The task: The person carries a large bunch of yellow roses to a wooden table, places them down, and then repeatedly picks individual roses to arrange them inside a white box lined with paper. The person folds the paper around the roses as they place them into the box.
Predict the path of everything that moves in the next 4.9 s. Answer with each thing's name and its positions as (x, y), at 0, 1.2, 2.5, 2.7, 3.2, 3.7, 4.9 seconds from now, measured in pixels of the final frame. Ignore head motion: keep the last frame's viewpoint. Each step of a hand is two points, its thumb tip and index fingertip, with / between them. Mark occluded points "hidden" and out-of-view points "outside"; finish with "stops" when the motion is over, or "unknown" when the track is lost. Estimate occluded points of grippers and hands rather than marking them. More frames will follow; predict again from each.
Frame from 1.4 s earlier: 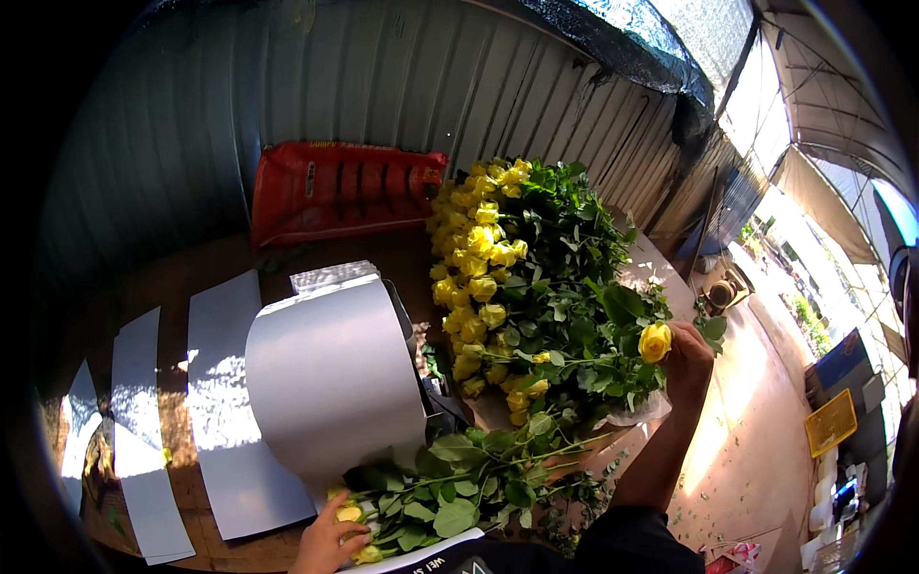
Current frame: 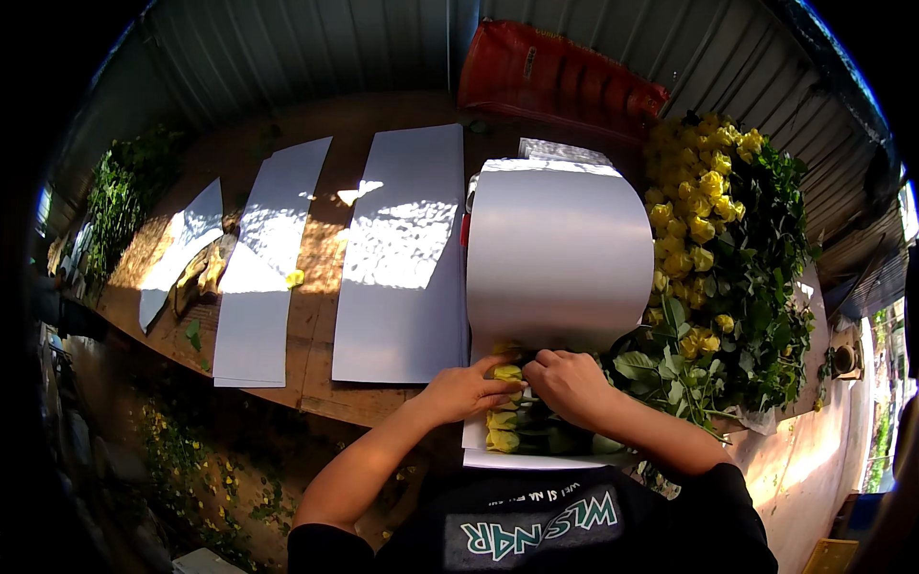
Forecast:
white corrugated paper sheet: (557, 273) (583, 255) (552, 433) (552, 425) (545, 417) (547, 406) (529, 424)
yellow rose: hidden hidden (727, 340) (727, 340) (708, 337) (740, 259) (567, 392)
left hand: (507, 403)/(520, 388) (511, 459)/(523, 404) (572, 473)/(551, 445) (546, 462)/(542, 442) (542, 458)/(543, 440) (541, 466)/(543, 448) (543, 489)/(540, 483)
right hand: (536, 389)/(539, 383) (657, 285)/(617, 264) (527, 395)/(522, 351) (588, 365)/(578, 336) (703, 322)/(704, 322) (729, 303)/(731, 301) (619, 408)/(621, 396)

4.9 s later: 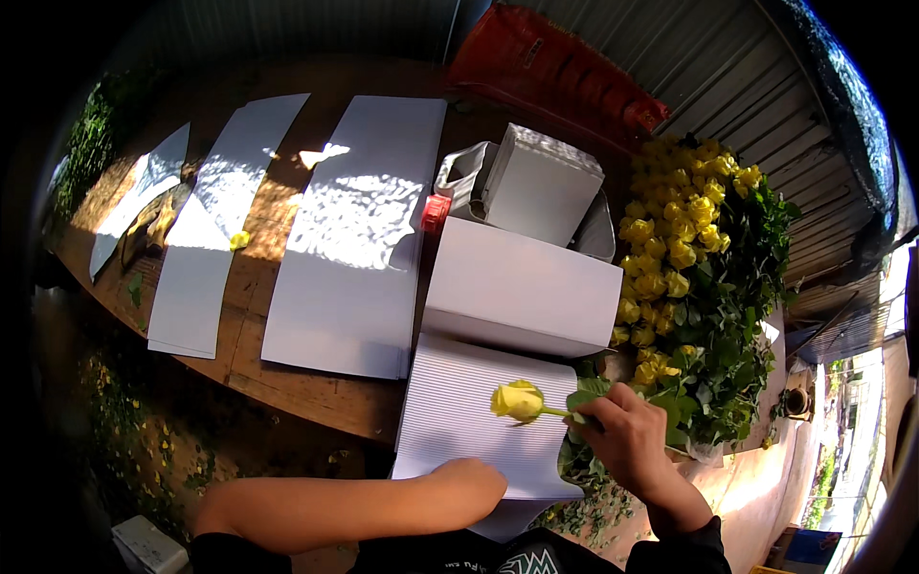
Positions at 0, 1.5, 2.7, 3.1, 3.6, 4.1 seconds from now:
white corrugated paper sheet: (474, 428) (499, 390) (498, 384) (497, 395) (474, 401) (434, 425)
yellow rose: (523, 402) (453, 430) (452, 425) (448, 433) (425, 445) (451, 474)
pair of yellow roses: hidden (691, 350) (797, 396) (772, 366) (687, 328) (485, 419)
left hand: (481, 503)/(479, 495) (484, 479)/(483, 462) (487, 478)/(485, 460) (486, 483)/(484, 464) (469, 487)/(472, 473) (493, 509)/(490, 493)
right hand: (579, 428)/(583, 416) (693, 366)/(693, 365) (803, 384)/(797, 365) (774, 368)/(777, 354) (702, 348)/(705, 329) (505, 452)/(499, 439)

